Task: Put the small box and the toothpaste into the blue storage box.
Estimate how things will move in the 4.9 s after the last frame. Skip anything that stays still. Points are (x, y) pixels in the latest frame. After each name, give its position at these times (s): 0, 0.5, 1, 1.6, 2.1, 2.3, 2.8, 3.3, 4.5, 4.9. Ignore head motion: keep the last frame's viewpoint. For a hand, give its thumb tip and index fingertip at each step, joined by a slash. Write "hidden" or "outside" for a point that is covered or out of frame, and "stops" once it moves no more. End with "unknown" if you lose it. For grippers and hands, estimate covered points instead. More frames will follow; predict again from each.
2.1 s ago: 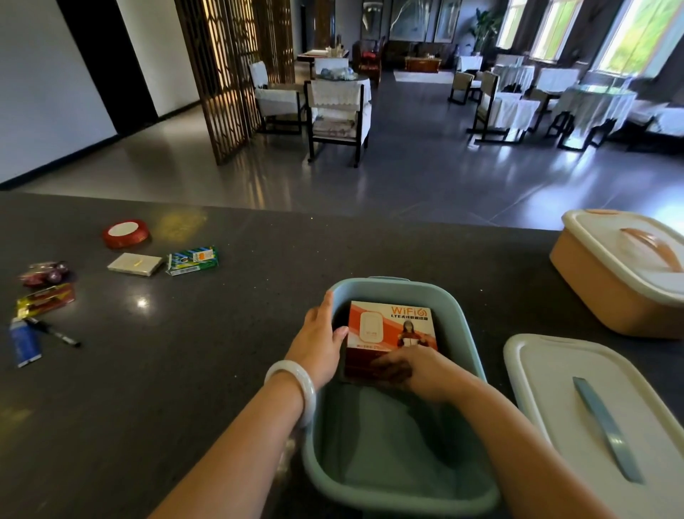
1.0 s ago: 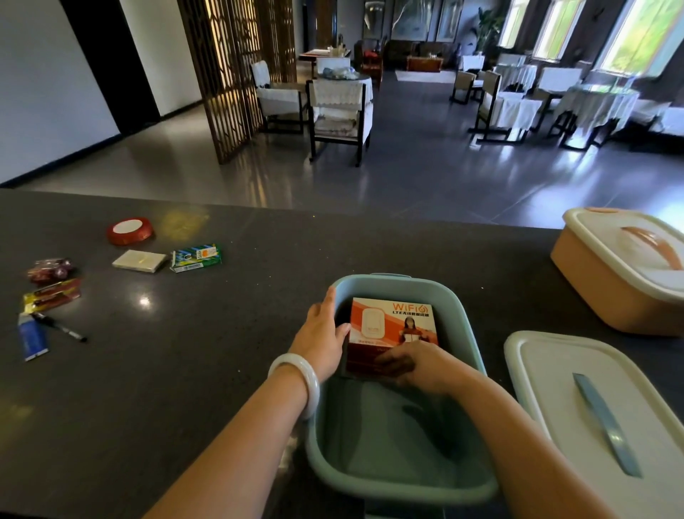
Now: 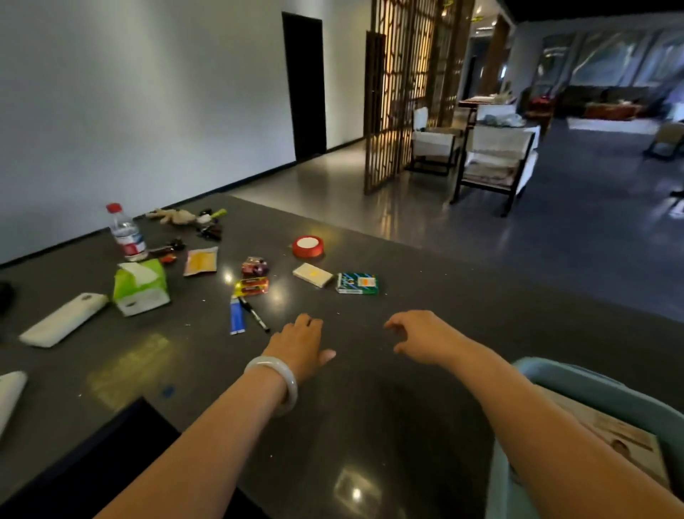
small cream box: (313, 275) (313, 275) (319, 276) (323, 283) (390, 291) (465, 309) (590, 399) (583, 420) (586, 455) (586, 455)
green and blue striped box: (357, 282) (357, 282) (353, 284) (366, 294) (446, 299) (539, 325) (649, 410) (660, 423) (615, 402) (603, 430)
left hand: (334, 350)/(323, 319) (296, 300)/(299, 271) (313, 285)/(324, 256) (317, 292)/(318, 277) (393, 306)/(386, 284) (470, 331)/(455, 301) (609, 427)/(561, 381) (594, 438)/(551, 383) (605, 403)/(599, 402) (602, 387)/(618, 390)
right hand: (393, 348)/(381, 323) (342, 299)/(350, 270) (353, 294)/(355, 261) (358, 304)/(370, 276) (427, 311)/(458, 279) (516, 337)/(560, 309) (629, 415)/outside (634, 425)/outside (595, 414)/(640, 387) (649, 388)/(626, 379)

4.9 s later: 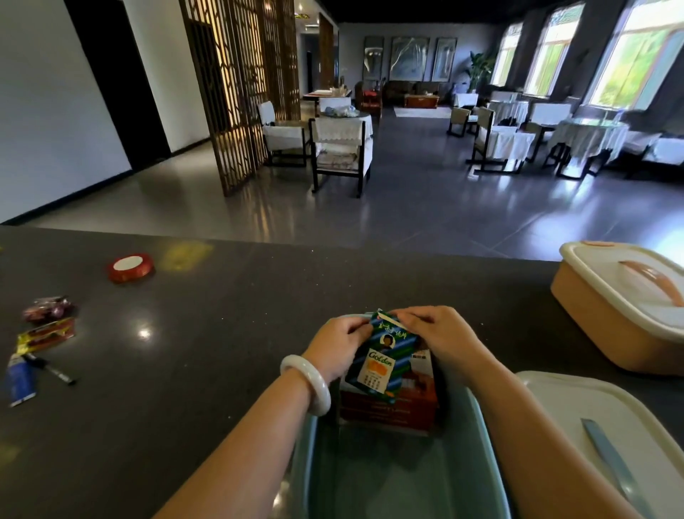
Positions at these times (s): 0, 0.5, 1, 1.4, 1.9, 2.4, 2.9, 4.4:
small cream box: (369, 381) (369, 381) (369, 381) (369, 381) (367, 367) (365, 354) (363, 343) (368, 362)
green and blue striped box: (383, 356) (390, 328) (384, 328) (380, 327) (397, 343) (407, 372) (408, 374) (404, 366)
left hand: (373, 323)/(385, 321) (387, 350)/(371, 297) (389, 349)/(368, 294) (386, 345)/(365, 292) (404, 372)/(387, 307) (394, 399)/(401, 330) (399, 399)/(392, 340) (374, 382)/(384, 340)
right hand: (400, 313)/(388, 311) (406, 310)/(402, 313) (404, 310)/(400, 311) (393, 320)/(394, 307) (420, 326)/(415, 316) (420, 340)/(413, 332) (407, 393)/(403, 348) (409, 391)/(397, 342)

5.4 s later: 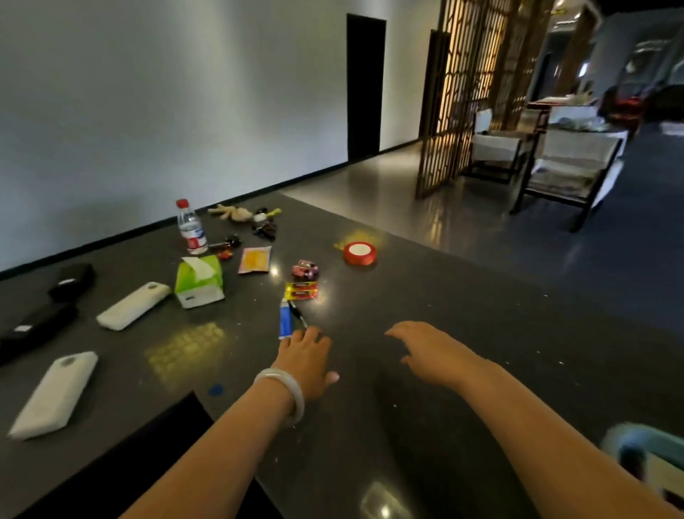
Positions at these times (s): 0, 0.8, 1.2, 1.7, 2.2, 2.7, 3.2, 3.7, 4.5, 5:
blue toothpaste tube: (285, 320) (290, 325) (297, 328) (361, 313) (554, 377) (662, 441) (679, 448) outside outside outside
black pen: (298, 315) (302, 317) (313, 324) (402, 323) outside outside outside hidden hidden hidden
left hand: (338, 372)/(332, 338) (292, 323)/(276, 306) (299, 328)/(291, 320) (361, 311)/(360, 310) (558, 374)/(562, 370) (668, 447)/(668, 439) outside outside outside outside
right hand: (403, 357)/(383, 327) (295, 325)/(306, 317) (310, 329)/(315, 326) (395, 323)/(399, 324) outside outside outside outside outside outside

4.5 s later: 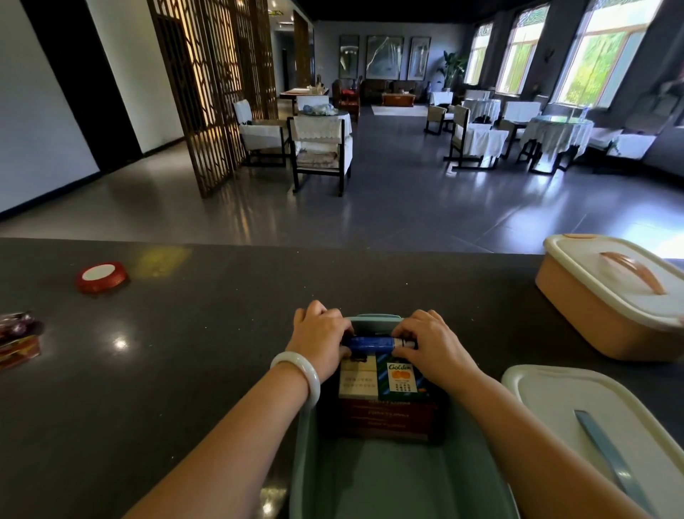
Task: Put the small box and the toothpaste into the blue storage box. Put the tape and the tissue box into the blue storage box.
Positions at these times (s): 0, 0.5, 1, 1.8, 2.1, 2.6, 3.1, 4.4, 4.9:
red tape roll: (102, 276) (102, 276) (102, 276) (102, 276) (102, 276) (102, 276) (98, 275) (215, 313) (343, 330)
left hand: (354, 340)/(358, 326) (354, 342)/(358, 326) (337, 328)/(337, 318) (69, 390)/(62, 379) (1, 377)/outside (51, 349)/(49, 330) (68, 342)/(64, 321) (188, 308)/(191, 292) (311, 324)/(314, 299)
right hand: (390, 347)/(389, 335) (392, 348)/(391, 335) (375, 332)/(370, 318) (116, 357)/(113, 336) (50, 350)/(49, 329) (59, 327)/(71, 308) (76, 292)/(108, 254) (176, 344)/(219, 269) (351, 337)/(361, 329)

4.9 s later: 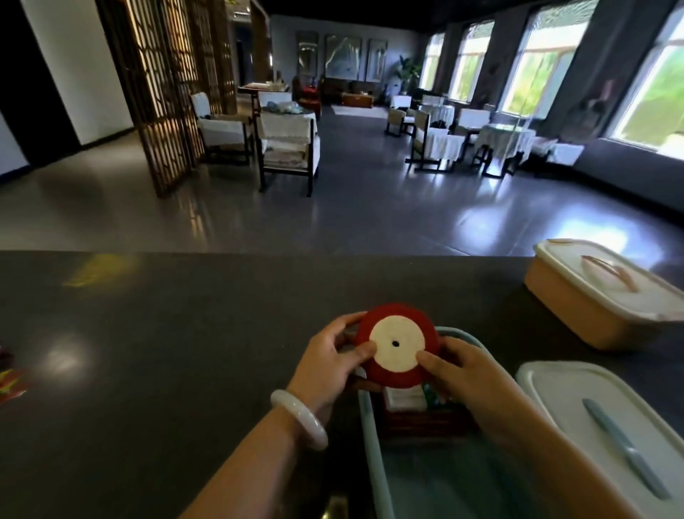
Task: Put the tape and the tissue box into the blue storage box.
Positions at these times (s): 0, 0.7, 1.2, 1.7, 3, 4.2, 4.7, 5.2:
red tape roll: (395, 345) (406, 458) (389, 456) (386, 448) (377, 395) (378, 395) hidden hidden
left hand: (373, 342)/(370, 316) (365, 365)/(357, 341) (362, 367)/(353, 341) (362, 367)/(353, 342) (361, 366)/(353, 342) (362, 367)/(353, 342) (315, 360)/(310, 341) (98, 403)/(85, 369)
right hand: (413, 352)/(416, 343) (407, 474)/(416, 451) (400, 480)/(388, 425) (389, 490)/(375, 456) (375, 420)/(383, 441) (372, 436)/(382, 444) (353, 383)/(356, 374) (124, 405)/(129, 359)

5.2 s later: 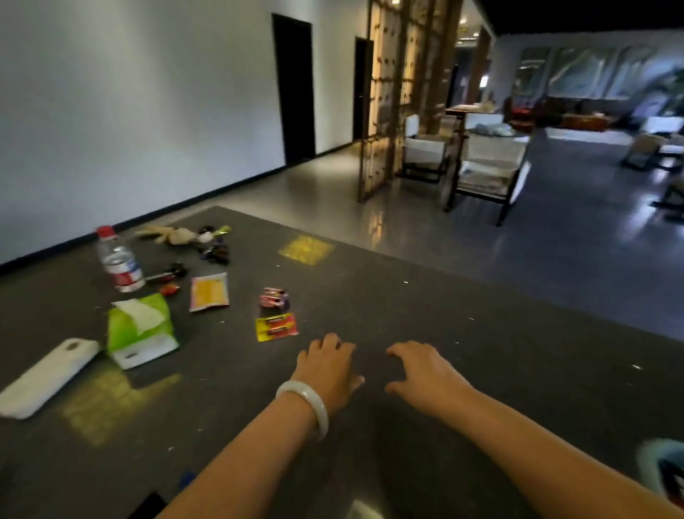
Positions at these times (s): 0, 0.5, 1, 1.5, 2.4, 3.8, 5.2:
green tissue pack: (141, 330) (141, 330) (141, 324) (152, 324) (254, 325) outside outside
yellow and pink packet: (210, 291) (210, 291) (210, 291) (209, 290) (321, 286) outside outside
left hand: (362, 373)/(354, 341) (196, 345)/(175, 323) (176, 318)/(121, 310) (179, 331)/(134, 306) (265, 339)/(243, 299) outside outside
right hand: (381, 385)/(385, 346) (223, 357)/(235, 328) (199, 317)/(221, 299) (203, 304)/(236, 288) (331, 289)/(334, 287) outside outside

